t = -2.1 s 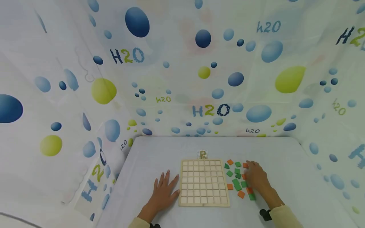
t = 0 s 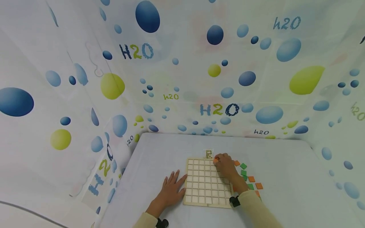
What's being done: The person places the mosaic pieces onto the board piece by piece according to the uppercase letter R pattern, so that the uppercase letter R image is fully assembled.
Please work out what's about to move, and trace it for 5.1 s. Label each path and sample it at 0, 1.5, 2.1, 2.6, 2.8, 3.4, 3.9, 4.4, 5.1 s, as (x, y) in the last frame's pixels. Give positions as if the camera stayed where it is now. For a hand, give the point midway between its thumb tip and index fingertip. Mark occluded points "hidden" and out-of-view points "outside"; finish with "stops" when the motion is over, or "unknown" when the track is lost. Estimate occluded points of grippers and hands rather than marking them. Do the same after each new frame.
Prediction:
orange square tile: (216, 161) (201, 167) stops
green square tile: (244, 166) (244, 166) (244, 166) (244, 166) (245, 165) (243, 163) (232, 159) (214, 165) (207, 168)
right hand: (211, 160) (198, 168) (227, 162) (238, 165) (239, 164) (237, 162) (227, 159) (208, 164) (202, 168)

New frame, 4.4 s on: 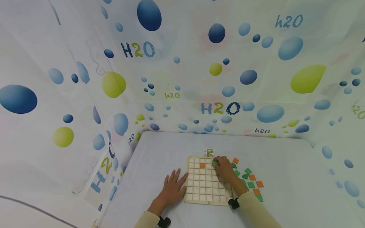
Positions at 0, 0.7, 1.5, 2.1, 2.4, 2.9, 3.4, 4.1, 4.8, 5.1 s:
orange square tile: (236, 161) (236, 161) (236, 161) (236, 159) (236, 159) (236, 160) (231, 160) (215, 165) stops
right hand: (209, 162) (203, 166) (207, 165) (232, 159) (232, 159) (233, 161) (226, 160) (209, 167) (224, 162) (230, 163)

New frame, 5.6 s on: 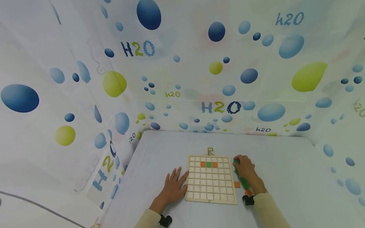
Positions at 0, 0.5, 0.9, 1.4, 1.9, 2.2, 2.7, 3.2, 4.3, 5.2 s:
green quarter-circle tile: (236, 161) (231, 160) (222, 165) stops
green square tile: (250, 169) (250, 169) (250, 169) (250, 169) (250, 169) (250, 168) (250, 167) (247, 166) (211, 165) (203, 170)
right hand: (229, 161) (224, 160) (216, 165) (214, 165) (215, 166) (227, 163) (245, 166) (241, 166) (206, 165) (198, 171)

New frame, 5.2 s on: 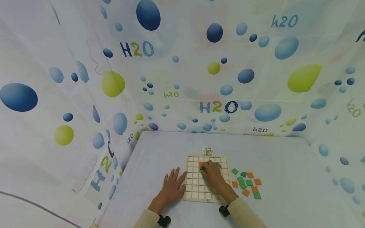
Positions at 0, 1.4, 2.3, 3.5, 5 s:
green square tile: (235, 171) (238, 168) (233, 167) (219, 170) (219, 170)
right hand: (196, 171) (233, 167) (229, 167) (215, 172) (245, 172)

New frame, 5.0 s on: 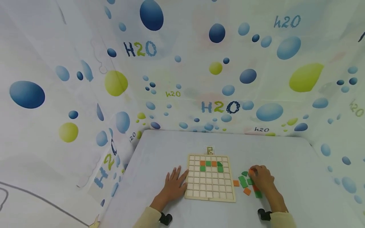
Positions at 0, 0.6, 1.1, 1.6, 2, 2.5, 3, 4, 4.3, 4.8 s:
orange square tile: (252, 172) (249, 167) (238, 163) (214, 168) (205, 171) (203, 173) stops
green square tile: (242, 179) (242, 179) (242, 179) (242, 179) (242, 179) (242, 179) (242, 179) (243, 177) (242, 175) (237, 168)
right hand: (247, 172) (244, 167) (232, 162) (208, 168) (198, 174) (198, 175) (200, 176) (237, 177) (236, 175) (232, 167)

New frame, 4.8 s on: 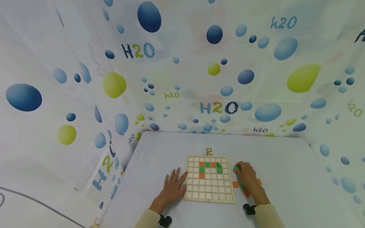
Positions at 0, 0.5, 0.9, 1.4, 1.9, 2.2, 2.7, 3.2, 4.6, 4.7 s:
green square tile: (236, 168) (221, 170) (208, 175) stops
orange square tile: (259, 182) (259, 182) (259, 182) (259, 182) (259, 182) (259, 182) (259, 181) (257, 178) (215, 176) (215, 177)
right hand: (231, 168) (216, 170) (203, 176) (203, 177) (208, 176) (231, 173) (255, 180) (252, 178) (210, 178) (209, 178)

